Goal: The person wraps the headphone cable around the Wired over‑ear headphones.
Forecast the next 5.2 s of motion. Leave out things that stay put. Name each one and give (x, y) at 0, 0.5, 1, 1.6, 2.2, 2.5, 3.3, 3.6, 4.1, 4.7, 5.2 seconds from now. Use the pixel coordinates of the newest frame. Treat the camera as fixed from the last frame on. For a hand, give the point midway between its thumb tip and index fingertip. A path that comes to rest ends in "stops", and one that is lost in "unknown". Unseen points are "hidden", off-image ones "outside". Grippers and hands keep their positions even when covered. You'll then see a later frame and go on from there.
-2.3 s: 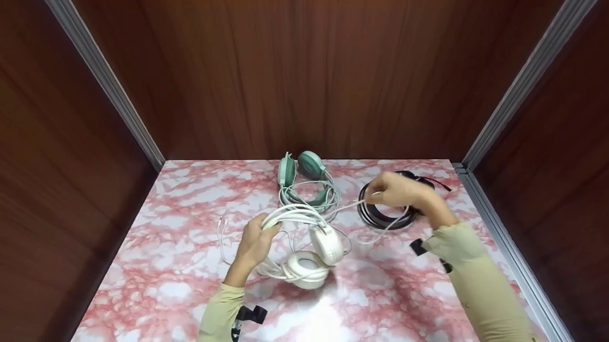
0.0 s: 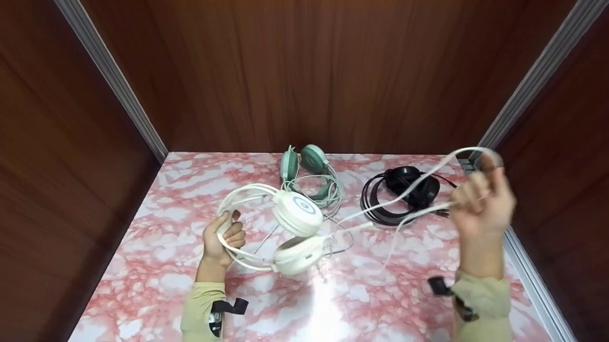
white over-ear headphones: (276, 231) (225, 215) (241, 212) (261, 200) (268, 238) (287, 258) (287, 237) (266, 216) (256, 195) (263, 202) (276, 219)
left hand: (235, 212) (190, 217) (204, 214) (228, 213) (242, 220) (251, 226) (263, 217) (237, 208) (218, 207) (223, 205) (231, 211)

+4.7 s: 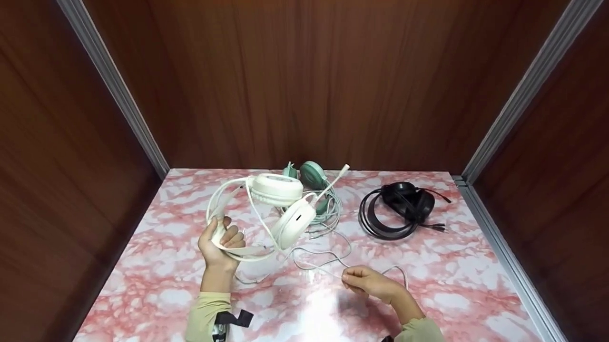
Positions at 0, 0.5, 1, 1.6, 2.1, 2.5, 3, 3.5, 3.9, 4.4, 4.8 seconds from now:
white over-ear headphones: (265, 216) (277, 233) (285, 264) (281, 243) (255, 224) (246, 229) (240, 225) (228, 211) (212, 204) (223, 205) (242, 226)
left hand: (226, 218) (233, 223) (247, 233) (259, 224) (212, 222) (201, 222) (195, 222) (194, 225) (172, 230) (183, 221) (205, 215)
right hand: (350, 278) (355, 263) (362, 227) (362, 220) (366, 275) (383, 252) (395, 220) (366, 263) (358, 290) (356, 288) (365, 277)

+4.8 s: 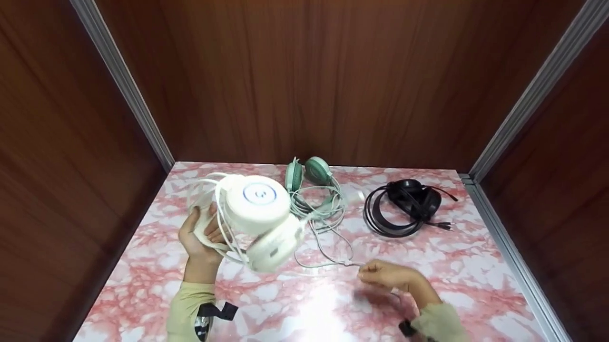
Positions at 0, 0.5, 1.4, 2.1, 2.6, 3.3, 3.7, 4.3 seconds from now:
white over-ear headphones: (247, 220) (289, 270) (246, 199) (283, 235) (301, 239) (283, 212) (288, 207) (295, 225)
left hand: (210, 208) (261, 227) (213, 211) (256, 235) (284, 240) (244, 215) (243, 217) (256, 218)
right hand: (369, 274) (365, 225) (361, 258) (397, 146) (380, 183) (381, 252) (343, 274) (352, 264)

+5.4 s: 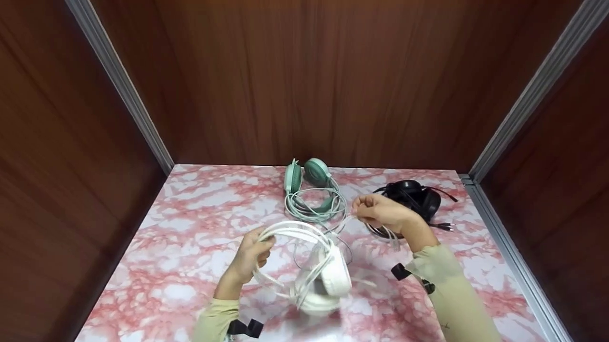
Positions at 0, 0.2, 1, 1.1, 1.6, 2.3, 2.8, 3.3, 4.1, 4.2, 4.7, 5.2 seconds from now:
white over-ear headphones: (306, 268) (304, 247) (312, 231) (315, 232) (315, 235) (305, 262) (284, 247) (251, 225) (237, 227) stops
left hand: (278, 237) (280, 229) (273, 233) (273, 235) (280, 242) (281, 253) (258, 244) (228, 225) (219, 233) (221, 233) (220, 243) (222, 254)
right hand: (360, 211) (356, 210) (345, 247) (349, 247) (351, 235) (340, 238) (337, 233) (348, 254) (353, 264) (353, 265) (353, 269) (356, 272)

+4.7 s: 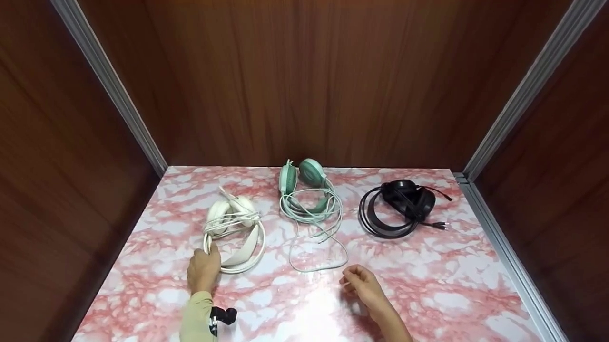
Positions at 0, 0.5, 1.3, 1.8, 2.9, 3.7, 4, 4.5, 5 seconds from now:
mint green over-ear headphones: (308, 193) (308, 193) (308, 193) (308, 192) (309, 206) (317, 221) (316, 248) (337, 246) (361, 230)
left hand: (214, 246) (216, 257) (309, 266) (308, 248) (315, 265) (283, 254) (294, 239) (278, 243) (300, 254)
right hand: (348, 270) (351, 273) (327, 258) (320, 212) (320, 225) (361, 201) (360, 235) (366, 245) (383, 241)

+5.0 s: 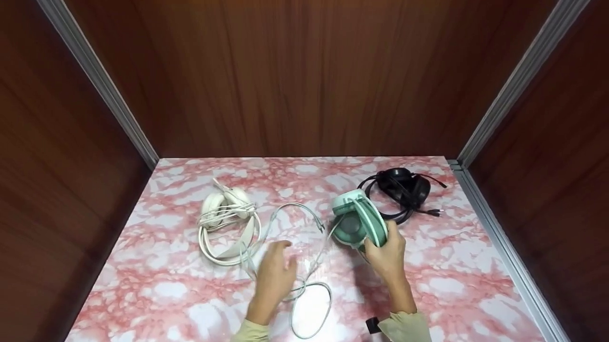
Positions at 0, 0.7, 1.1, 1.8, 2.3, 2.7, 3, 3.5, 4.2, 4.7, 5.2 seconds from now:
mint green over-ear headphones: (358, 220) (351, 199) (362, 200) (365, 229) (343, 227) (350, 194) (361, 180) (366, 180) (376, 181) (383, 257) (347, 225)
left hand: (296, 245) (341, 246) (312, 237) (303, 225) (303, 200) (310, 211) (313, 238) (314, 248) (315, 250) (302, 231) (303, 216)
right hand: (380, 230) (385, 217) (413, 202) (419, 210) (374, 213) (380, 193) (403, 186) (412, 186) (430, 191) (430, 207) (377, 208)

